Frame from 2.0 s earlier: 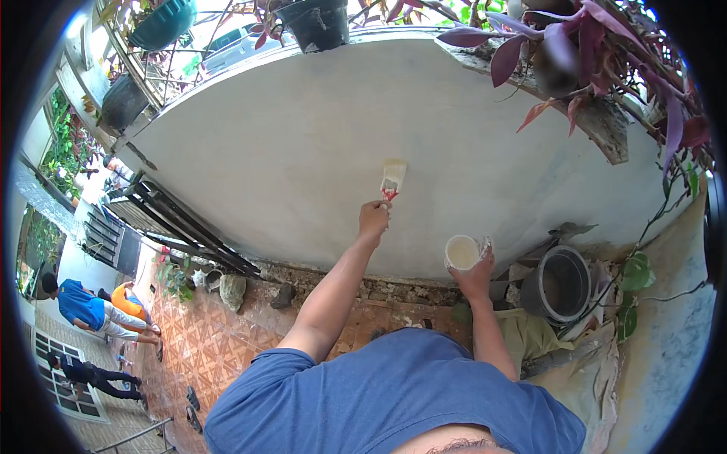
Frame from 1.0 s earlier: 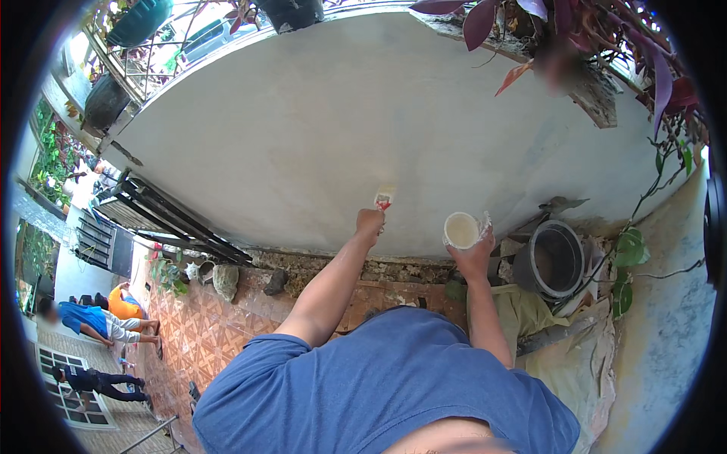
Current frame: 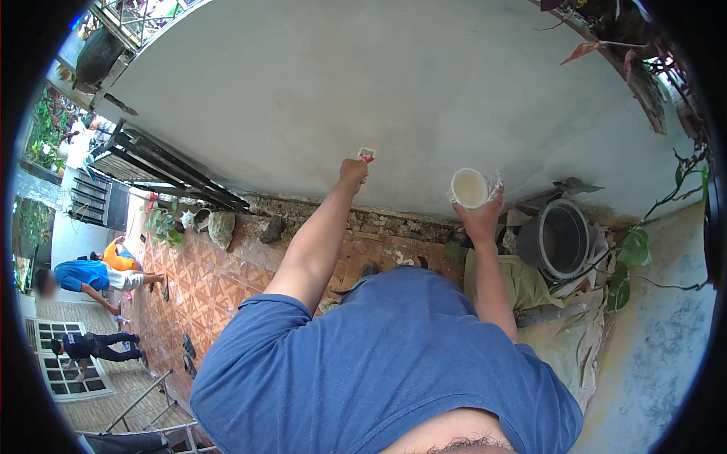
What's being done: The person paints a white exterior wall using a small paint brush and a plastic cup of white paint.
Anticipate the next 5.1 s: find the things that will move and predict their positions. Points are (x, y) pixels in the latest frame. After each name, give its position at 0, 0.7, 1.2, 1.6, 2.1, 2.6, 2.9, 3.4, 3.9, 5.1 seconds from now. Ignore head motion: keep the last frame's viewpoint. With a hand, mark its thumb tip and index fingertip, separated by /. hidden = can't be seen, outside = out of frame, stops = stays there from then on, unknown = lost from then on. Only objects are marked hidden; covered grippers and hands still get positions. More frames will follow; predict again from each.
red-handled paint brush: (366, 159) (355, 158) (342, 155) (322, 175) (327, 186) (386, 201) (408, 209) (377, 186) (303, 65) (322, 33)
plastic cup of white paint: (469, 188) (453, 183) (452, 191) (453, 191) (446, 196) (431, 201) (424, 208) (445, 200) (457, 201) (462, 196)
left hand: (365, 160)/(366, 168) (351, 166)/(353, 172) (340, 172)/(342, 161) (333, 169)/(333, 174) (304, 185)/(313, 185) (390, 195)/(391, 194) (418, 207)/(417, 205) (360, 184)/(371, 181) (295, 70)/(297, 58) (320, 57)/(324, 35)
right hand: (454, 200)/(495, 175) (442, 195)/(479, 165) (441, 206)/(474, 172) (443, 204)/(473, 171) (434, 212)/(467, 173) (420, 219)/(454, 177) (408, 230)/(439, 186) (431, 218)/(468, 184) (445, 214)/(486, 187) (450, 211)/(491, 185)

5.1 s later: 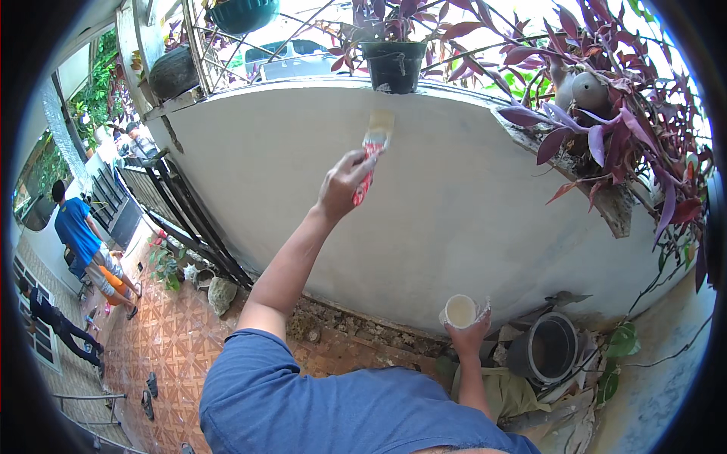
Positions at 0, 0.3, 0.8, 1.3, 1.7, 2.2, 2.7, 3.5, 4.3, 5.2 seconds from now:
red-handled paint brush: (371, 153) (359, 148) (346, 138) (335, 127) (349, 161) (361, 176) (371, 187) (393, 175) (419, 260) (331, 303)
plastic cup of white paint: (460, 311) (462, 311) (455, 306) (452, 304) (449, 309) (455, 315) (456, 317) (457, 312) (463, 319) (388, 288)
left hand: (364, 174)/(373, 156) (355, 170)/(362, 151) (345, 161)/(351, 141) (333, 146)/(339, 129) (346, 179)/(356, 163) (357, 192)/(366, 177) (363, 203)/(375, 188) (383, 194)/(401, 178) (419, 265)/(425, 255) (322, 302)/(330, 295)
right hand: (447, 323)/(486, 301) (449, 323)/(489, 300) (443, 318)/(481, 293) (440, 317)/(477, 290) (436, 320)/(472, 296) (442, 325)/(480, 304) (442, 328)/(481, 306) (442, 323)/(482, 300) (447, 329)/(487, 308) (381, 308)/(398, 267)

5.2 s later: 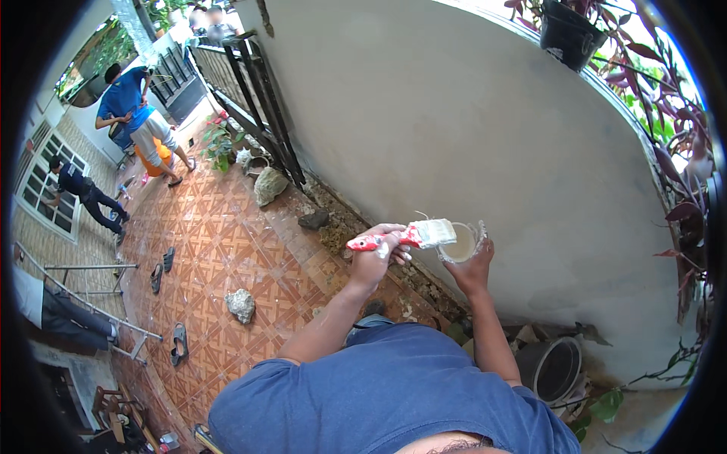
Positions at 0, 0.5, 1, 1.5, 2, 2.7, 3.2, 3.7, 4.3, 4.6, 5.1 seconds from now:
red-handled paint brush: (403, 237) (430, 249) (455, 241) (443, 219) (459, 232) (474, 237) (485, 237) (488, 238) (484, 240) (473, 245) (484, 244)
plastic cup of white paint: (458, 243) (447, 255) (486, 262) (510, 277) (519, 284) (524, 291) (524, 287) (524, 286) (525, 286) (537, 283) (535, 278)
left hand: (396, 233)/(405, 228) (438, 242)/(438, 246) (449, 233)/(456, 239) (431, 212)/(439, 214) (447, 217)/(455, 224) (472, 221)/(475, 231) (481, 221)/(486, 230) (483, 223)/(490, 233) (474, 228)/(481, 235) (467, 232)/(471, 240) (478, 232)/(485, 238)
right hand: (443, 259)/(477, 226) (428, 269)/(463, 237) (470, 275)/(509, 249) (503, 300)/(524, 257) (526, 309)/(523, 270) (544, 314)/(536, 284) (546, 298)/(533, 278) (540, 305)/(531, 276) (538, 311)/(535, 274) (548, 308)/(549, 267) (540, 300)/(544, 256)

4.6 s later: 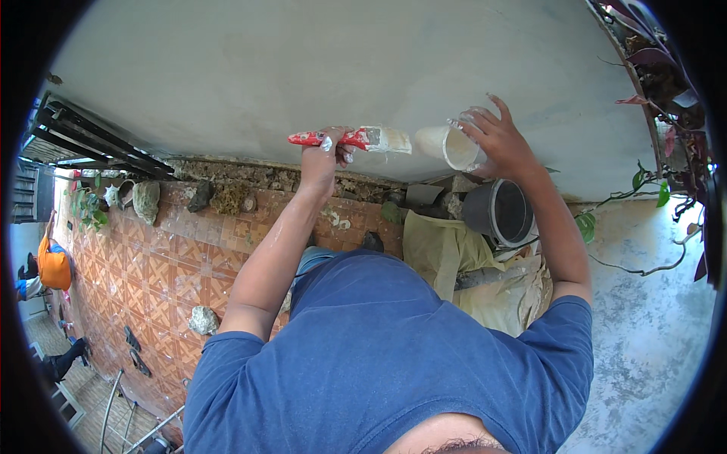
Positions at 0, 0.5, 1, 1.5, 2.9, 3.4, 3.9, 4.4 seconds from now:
red-handled paint brush: (353, 138) (365, 132) (358, 129) (318, 89) (439, 3) (444, 32) (438, 29) (344, 7)
plastic cup of white paint: (451, 145) (445, 141) (445, 142) (463, 162) (493, 283) (494, 281) (494, 279) (499, 268)
left hand: (339, 128)/(348, 133) (351, 124)/(363, 125) (339, 122)/(352, 123) (294, 96)/(312, 90) (417, 23)/(452, 11) (423, 50)/(446, 37) (417, 50)/(444, 40) (327, 30)/(352, 12)
right hand: (476, 166)/(458, 124) (462, 162)/(445, 115) (459, 165)/(445, 116) (461, 180)/(484, 148) (486, 285)/(502, 291) (487, 282)/(501, 287) (488, 280)/(502, 287) (493, 269)/(506, 273)

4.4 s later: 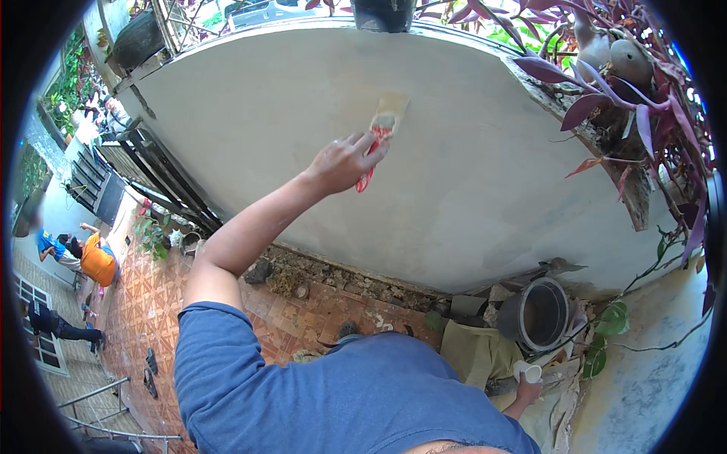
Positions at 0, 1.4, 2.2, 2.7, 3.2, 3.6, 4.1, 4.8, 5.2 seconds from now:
red-handled paint brush: (378, 136) (290, 99) (344, 239) (362, 264) (350, 253) (361, 253) (358, 253) (368, 245) (367, 238)
plastic cup of white paint: (528, 372) (528, 341) (477, 263) (450, 235) (441, 238) (435, 236) (441, 237) (435, 243) (432, 239)
left hand: (367, 155)/(384, 140) (294, 114)/(297, 99) (319, 244)/(336, 243) (337, 259)/(356, 261) (336, 251)/(347, 245) (351, 252)/(364, 246) (346, 253)/(358, 246) (354, 234)/(368, 238) (349, 226)/(367, 231)
right hand: (522, 373)/(535, 377) (522, 346)/(540, 344) (478, 287)/(494, 247) (466, 257)/(472, 207) (470, 255)/(446, 212) (468, 253)/(437, 218) (469, 252)/(439, 216) (469, 254)/(436, 228) (466, 248)/(433, 232)

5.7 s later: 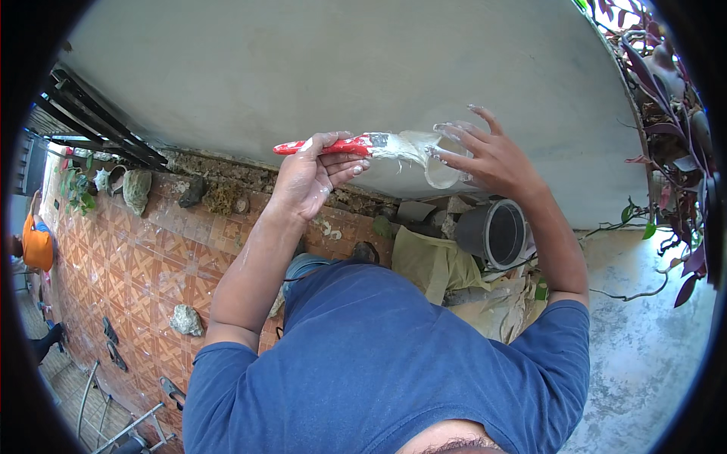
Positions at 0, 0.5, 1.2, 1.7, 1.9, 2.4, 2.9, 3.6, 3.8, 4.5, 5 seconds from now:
plastic cup of white paint: (434, 158) (434, 157) (432, 159) (436, 160) (437, 162) (437, 166) (438, 168) (442, 187) (431, 190) stops
right hand: (463, 167)/(437, 153) (462, 165)/(434, 157) (465, 161)/(437, 164) (469, 163)/(438, 170) (470, 166)/(438, 174) (469, 172)/(438, 179) (471, 174)/(439, 182) (469, 180)/(438, 189) (466, 186)/(436, 194) unknown

